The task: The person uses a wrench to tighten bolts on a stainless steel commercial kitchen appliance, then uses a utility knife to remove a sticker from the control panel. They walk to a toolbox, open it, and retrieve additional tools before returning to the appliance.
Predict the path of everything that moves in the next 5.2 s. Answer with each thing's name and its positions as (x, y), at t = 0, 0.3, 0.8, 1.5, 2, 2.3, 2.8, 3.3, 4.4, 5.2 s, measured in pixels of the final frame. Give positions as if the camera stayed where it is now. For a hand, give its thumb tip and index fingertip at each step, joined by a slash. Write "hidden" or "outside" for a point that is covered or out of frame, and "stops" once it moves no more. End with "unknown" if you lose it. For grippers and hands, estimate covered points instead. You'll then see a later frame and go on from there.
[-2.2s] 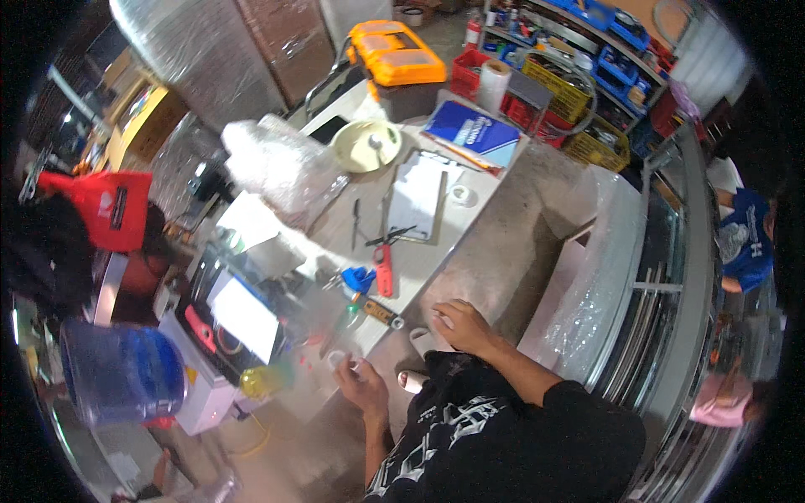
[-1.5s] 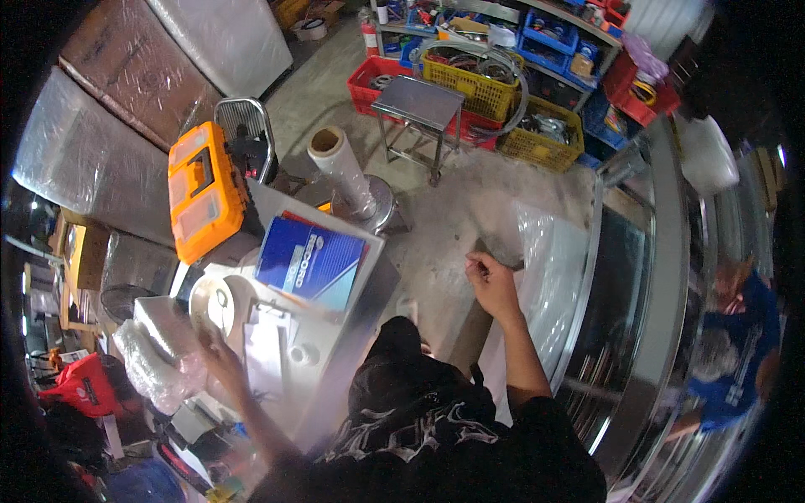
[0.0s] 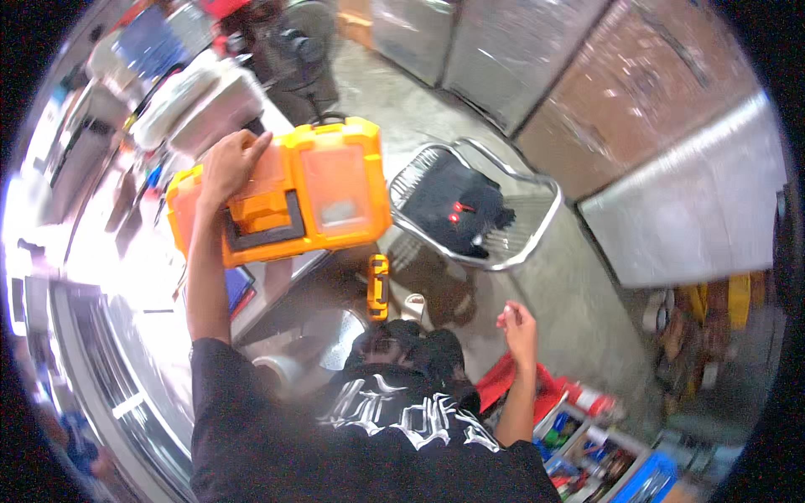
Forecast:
orange toolbox lid: (283, 191) (274, 224) (277, 290) (285, 313) (280, 365) (273, 367) (299, 345) (289, 309) (255, 290) (267, 287)
black tool tray with scissors and hex keys: hidden (276, 165) (262, 185) (334, 102) (443, 179) (444, 204) (431, 182) stops
black and yellow screwdriver: hidden hidden hidden hidden hidden hidden hidden hidden (204, 227) (246, 121)
left hand: (266, 136)/(251, 149) (230, 192)/(217, 198) (219, 298)/(184, 282) (206, 325)/(177, 311) (185, 343)/(167, 327) (185, 315)/(165, 306) (207, 349)/(181, 343) (223, 319)/(194, 305) (216, 299)/(191, 285) (219, 297)/(195, 283)
right hand: (506, 309)/(504, 304) (430, 156)/(421, 161) (287, 195)/(286, 179) (364, 118)/(368, 104) (448, 185)/(454, 180) (443, 204)/(450, 201) (410, 137)/(410, 132) (308, 117)/(273, 162) (208, 231)/(202, 217) (230, 73)/(227, 87)

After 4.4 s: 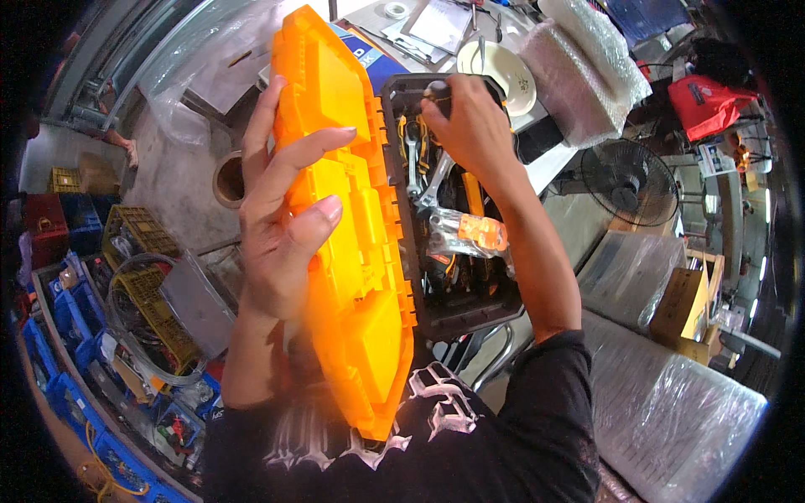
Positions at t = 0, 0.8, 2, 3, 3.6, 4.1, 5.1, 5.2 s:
orange toolbox lid: (346, 226) (354, 244) (358, 249) (423, 324) (424, 299) (404, 287) (423, 273) (430, 276)
black and yellow screwdriver: (436, 92) (575, 169) (457, 319) (565, 127) (378, 115) (346, 131) (358, 161) (368, 158)
silver open-end wrench: (411, 161) (411, 161) hidden hidden hidden hidden (482, 193) (485, 195)
left hand: (323, 209)/(346, 137) (328, 202)/(349, 136) (311, 162)/(337, 76) (473, 213)/(464, 162) (445, 197)/(427, 205) (419, 201)/(408, 169) (419, 199)/(419, 166) (425, 198)/(425, 166)
right hand: (431, 99)/(452, 88) (642, 166)/(623, 151) (450, 320)/(457, 323) (699, 409)/(648, 48) (408, 149)/(411, 145) (410, 157)/(406, 142) (562, 198)/(548, 192) (566, 201)/(553, 195)

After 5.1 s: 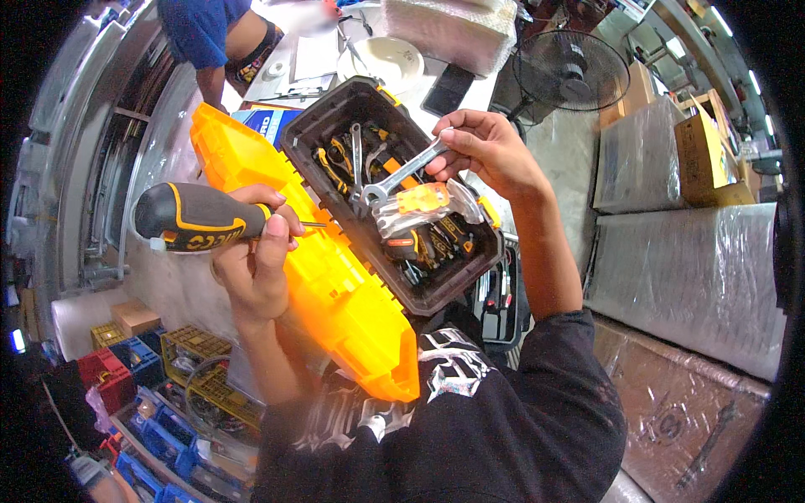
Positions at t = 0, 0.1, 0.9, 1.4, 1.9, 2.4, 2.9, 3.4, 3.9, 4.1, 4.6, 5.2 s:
orange toolbox lid: (317, 264) (322, 264) (321, 262) (310, 267) (310, 264) (308, 265) (307, 259) (318, 258) (296, 262) (295, 257) (309, 247) (319, 256)
black and yellow screwdriver: (226, 220) (228, 215) (227, 207) (217, 220) (212, 230) (208, 232) (207, 243) (212, 233) (202, 247) (203, 254) (209, 246) (198, 245)
silver open-end wrench: (405, 170) (409, 170) (392, 155) (388, 169) (377, 174) (449, 153) (417, 125) hidden hidden hidden hidden hidden
wrench set in plastic bag with orange holder: (424, 205) (424, 205) (424, 205) (424, 205) (424, 205) (393, 194) (354, 155) (365, 147) stops
L-shaped metal socket wrench: hidden hidden hidden hidden hidden hidden hidden hidden hidden (426, 235) (399, 245) (411, 267)
left hand: (275, 218)/(273, 196) (276, 216)/(274, 194) (279, 210)/(280, 190) (275, 219)/(276, 199) (274, 222)/(272, 198) (272, 224)/(268, 200) (265, 231)/(260, 202) (271, 225)/(264, 193) (281, 233)/(273, 205) (280, 233)/(271, 206) (257, 235)/(254, 205) (224, 249)/(231, 208)
right hand: (444, 132)/(435, 135) (452, 132)/(442, 134) (383, 115)/(387, 127) (362, 139)/(373, 140) (365, 187)/(374, 169) (404, 193)/(403, 184) (372, 154)/(363, 145) (403, 180)/(410, 169) (405, 248)/(413, 225) (426, 240)/(428, 227) (434, 281)/(413, 258) (445, 230)/(450, 210)

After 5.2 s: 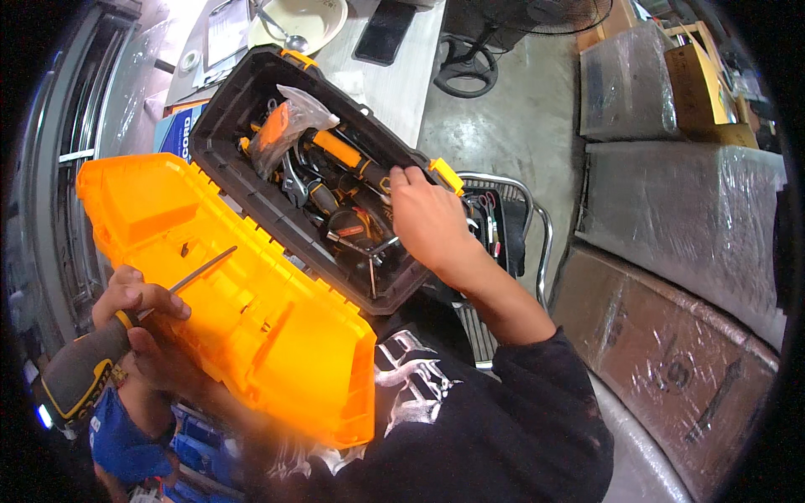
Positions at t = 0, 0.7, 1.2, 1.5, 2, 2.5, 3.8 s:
orange toolbox lid: (233, 299) (198, 309) (185, 326) (188, 329) (183, 334) (183, 332) (166, 335)
black and yellow screwdriver: (113, 342) (116, 351) (125, 355) (130, 357) (124, 357) (122, 358) (119, 368)
silver open-end wrench: hidden hidden (409, 131) (460, 175) (424, 170) (385, 167) (414, 120)
wrench set in plastic bag with orange holder: (283, 128) (283, 128) (287, 151) (310, 215) (214, 278) (208, 274) (265, 207)
left hand: (134, 338)/(130, 283) (148, 337)/(142, 291) (169, 323)/(155, 292) (173, 322)/(157, 294) (162, 327)/(148, 296) (164, 330)/(150, 296) (153, 344)/(139, 302)
right hand: (399, 202)/(403, 177) (328, 196)/(336, 161) (349, 157)/(342, 141) (391, 203)/(387, 195) (398, 174)/(389, 127) (368, 184)/(374, 181) (358, 187)/(342, 146)

